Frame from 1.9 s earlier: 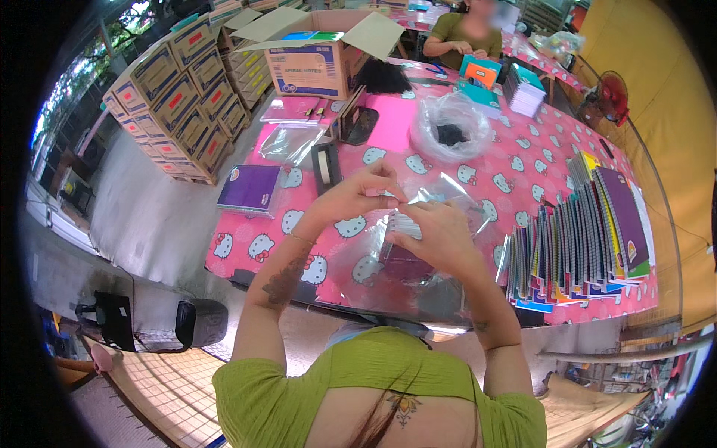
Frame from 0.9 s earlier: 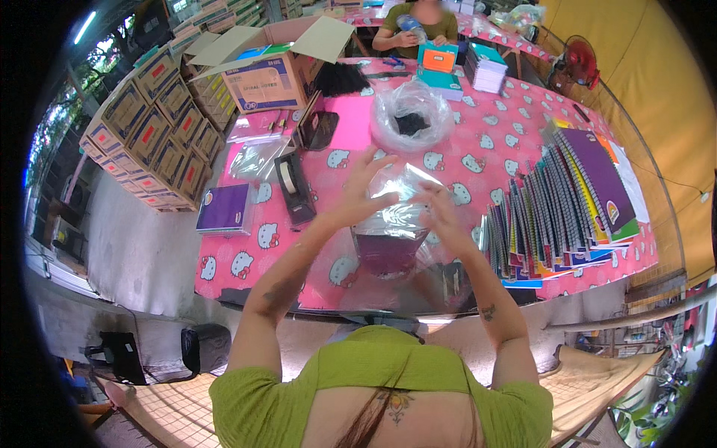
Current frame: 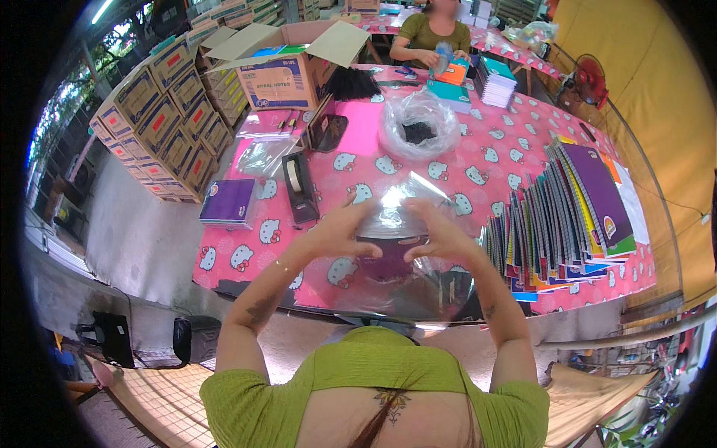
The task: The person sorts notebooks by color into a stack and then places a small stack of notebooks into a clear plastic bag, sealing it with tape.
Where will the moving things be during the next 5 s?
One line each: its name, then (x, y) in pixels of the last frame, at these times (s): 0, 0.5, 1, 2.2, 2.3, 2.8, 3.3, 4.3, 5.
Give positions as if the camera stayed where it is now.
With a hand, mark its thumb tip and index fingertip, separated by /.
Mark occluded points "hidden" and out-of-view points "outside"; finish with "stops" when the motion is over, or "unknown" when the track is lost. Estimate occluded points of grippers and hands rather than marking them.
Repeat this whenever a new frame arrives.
plastic-wrapped stack of purple notebooks: (391, 236) (391, 236) (388, 233) (389, 236) (390, 234) (388, 237) (233, 200) (212, 194) (222, 194)
clear plastic sheet: (425, 202) (425, 202) (425, 202) (425, 202) (425, 202) (425, 202) (398, 226) (387, 201) (380, 224)
left hand: (376, 235)/(381, 206) (384, 228)/(386, 210) (389, 199)/(387, 204) (391, 199)/(386, 189) (387, 210)/(382, 202) (355, 246)/(353, 210) (216, 206)/(210, 212) (201, 201)/(207, 206) (553, 224)/(588, 196)
right hand: (406, 248)/(406, 204) (404, 234)/(404, 224) (403, 214)/(403, 197) (405, 210)/(405, 199) (407, 211)/(407, 198) (407, 242)/(419, 214) (446, 225)/(459, 204) (380, 226)/(396, 197) (621, 210)/(614, 212)

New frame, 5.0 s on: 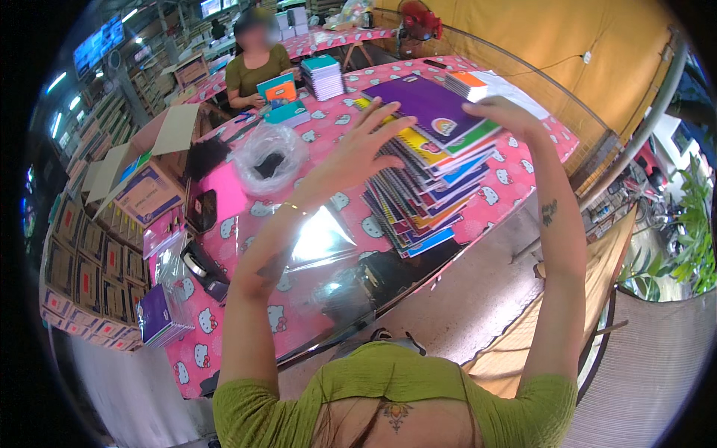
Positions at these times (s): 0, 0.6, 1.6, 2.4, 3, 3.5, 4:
stack of multicolored spiral notebooks with blue back cover: (426, 114) (432, 113) (323, 190) (207, 340) (199, 339) (198, 333) (210, 319)
left hand: (399, 166)/(411, 120) (389, 161)/(404, 118) (291, 234)/(293, 229) (219, 362)/(195, 345) (205, 356)/(184, 340) (208, 340)/(164, 311) (202, 330)/(183, 318)
right hand: (465, 107)/(469, 113) (467, 87)/(462, 96) (408, 149)/(355, 101) (222, 348)/(206, 309) (209, 344)/(198, 308) (213, 342)/(200, 307) (232, 312)/(233, 273)

